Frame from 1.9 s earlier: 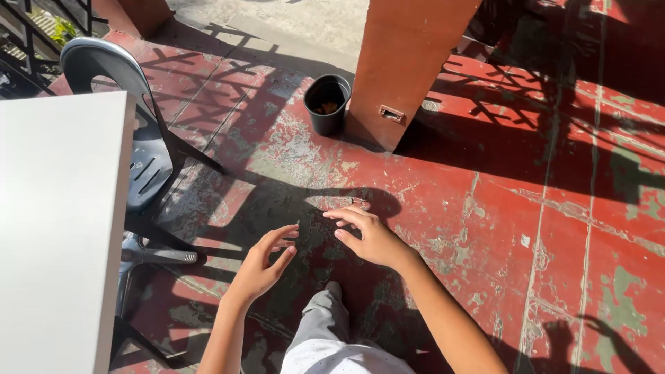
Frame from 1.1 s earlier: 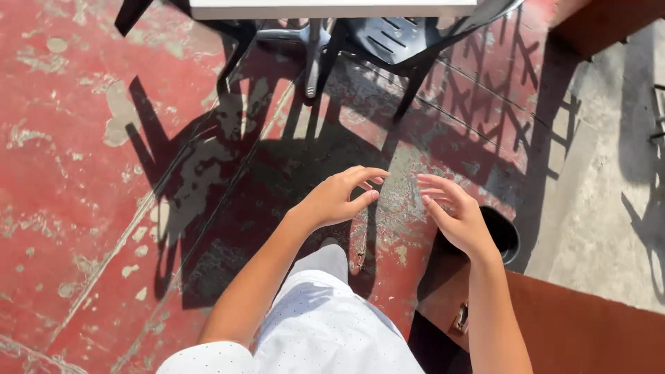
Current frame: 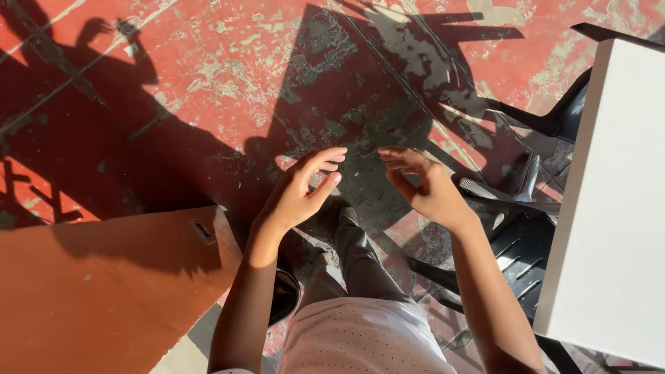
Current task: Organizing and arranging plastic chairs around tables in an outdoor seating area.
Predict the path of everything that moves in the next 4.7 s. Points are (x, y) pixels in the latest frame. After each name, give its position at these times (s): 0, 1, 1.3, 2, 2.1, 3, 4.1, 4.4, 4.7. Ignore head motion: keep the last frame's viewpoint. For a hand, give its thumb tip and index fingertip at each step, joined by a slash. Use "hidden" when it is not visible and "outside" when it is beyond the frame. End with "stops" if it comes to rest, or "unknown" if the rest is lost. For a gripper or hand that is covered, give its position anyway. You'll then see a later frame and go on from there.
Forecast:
black plastic chair with yellow W: (514, 265) (514, 265) (514, 265) (500, 300) (499, 305) (540, 351) outside (612, 361) (581, 355)
left hand: (343, 168)/(346, 140) outside outside (508, 359)/(520, 355) (508, 358)/(514, 355) outside outside outside outside/(570, 363)
right hand: (394, 174)/(384, 149) outside outside outside outside outside outside outside outside

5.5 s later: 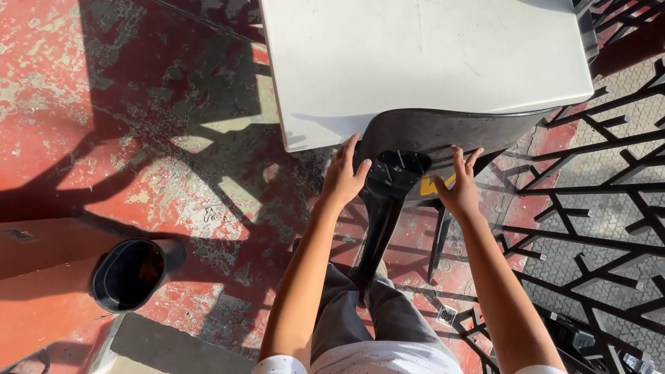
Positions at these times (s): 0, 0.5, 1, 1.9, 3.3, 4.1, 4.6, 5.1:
black plastic chair with yellow W: (426, 166) (428, 160) (416, 155) (420, 169) (409, 186) (465, 190) (487, 191) (487, 167)
white square table: (424, 54) (424, 54) (424, 54) (402, 37) (411, 65) stops
left hand: (368, 161)/(355, 132) (396, 131)/(383, 108) (384, 136)/(373, 98) (300, 144)/(296, 147) (322, 213)/(312, 208) (422, 167)/(420, 160) (433, 173)/(431, 162) (408, 170)/(399, 140)
right hand: (434, 178)/(456, 145) (436, 179)/(453, 140) (420, 178)/(438, 140) (310, 150)/(306, 157) (402, 148)/(434, 131) (535, 148)/(563, 135) (557, 150)/(572, 135) (507, 131)/(564, 89)

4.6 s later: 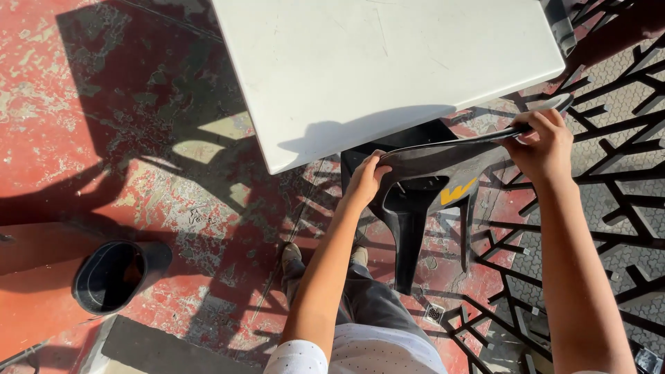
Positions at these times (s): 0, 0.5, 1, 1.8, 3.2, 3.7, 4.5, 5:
black plastic chair with yellow W: (436, 182) (431, 157) (413, 161) hidden hidden hidden hidden hidden
left hand: (387, 166)/(384, 155) (359, 163)/(349, 133) (211, 207)/(206, 184) (16, 49)/(22, 40) outside outside outside outside
right hand: (499, 137)/(511, 122) (453, 121)/(499, 77) (280, 177)/(276, 158) (190, 41)/(185, 29) outside outside outside outside

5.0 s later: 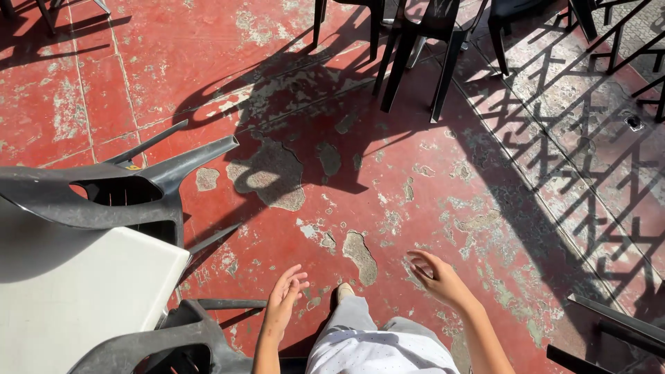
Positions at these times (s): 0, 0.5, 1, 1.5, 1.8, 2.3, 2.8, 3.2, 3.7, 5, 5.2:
plain black plastic chair: (348, 15) (348, 15) (348, 15) (348, 15) (348, 15) (350, 4) (344, 14) outside outside outside outside
left hand: (294, 278)/(300, 266) (265, 87)/(271, 85) (163, 38)/(170, 44) outside outside outside outside outside outside outside outside
right hand: (412, 268)/(409, 254) (359, 116)/(359, 112) outside outside outside outside outside outside outside outside outside

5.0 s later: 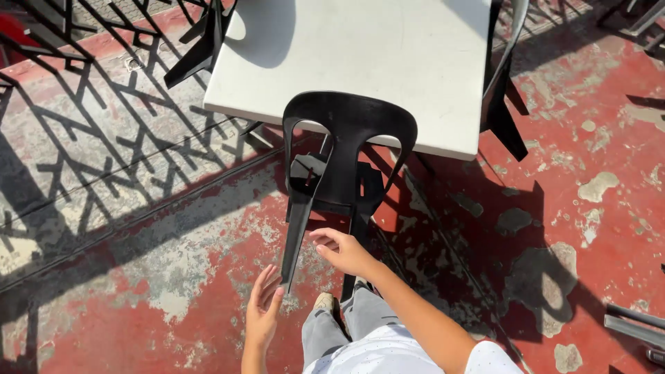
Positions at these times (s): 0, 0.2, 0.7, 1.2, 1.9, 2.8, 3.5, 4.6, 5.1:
left hand: (284, 291)/(272, 268) (326, 275)/(325, 250) (478, 334)/(485, 312) (600, 336)/(600, 317) outside outside outside outside unknown
right hand: (320, 248)/(315, 235) (367, 257)/(364, 240) outside/(514, 363) outside/(620, 367) outside outside outside outside outside

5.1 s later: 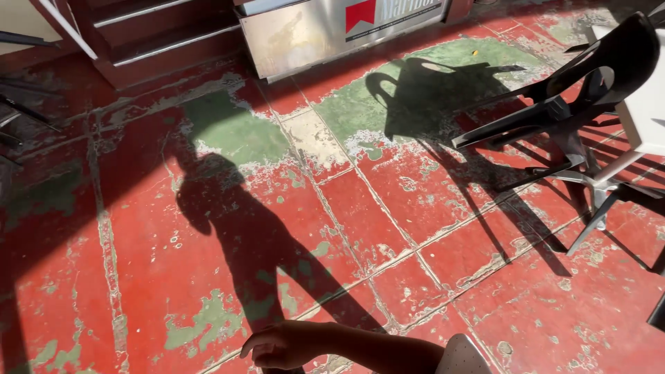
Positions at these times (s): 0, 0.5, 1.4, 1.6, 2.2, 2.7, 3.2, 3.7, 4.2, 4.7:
right hand: (260, 363)/(247, 357) (131, 310)/(126, 305) outside outside outside outside outside outside outside outside

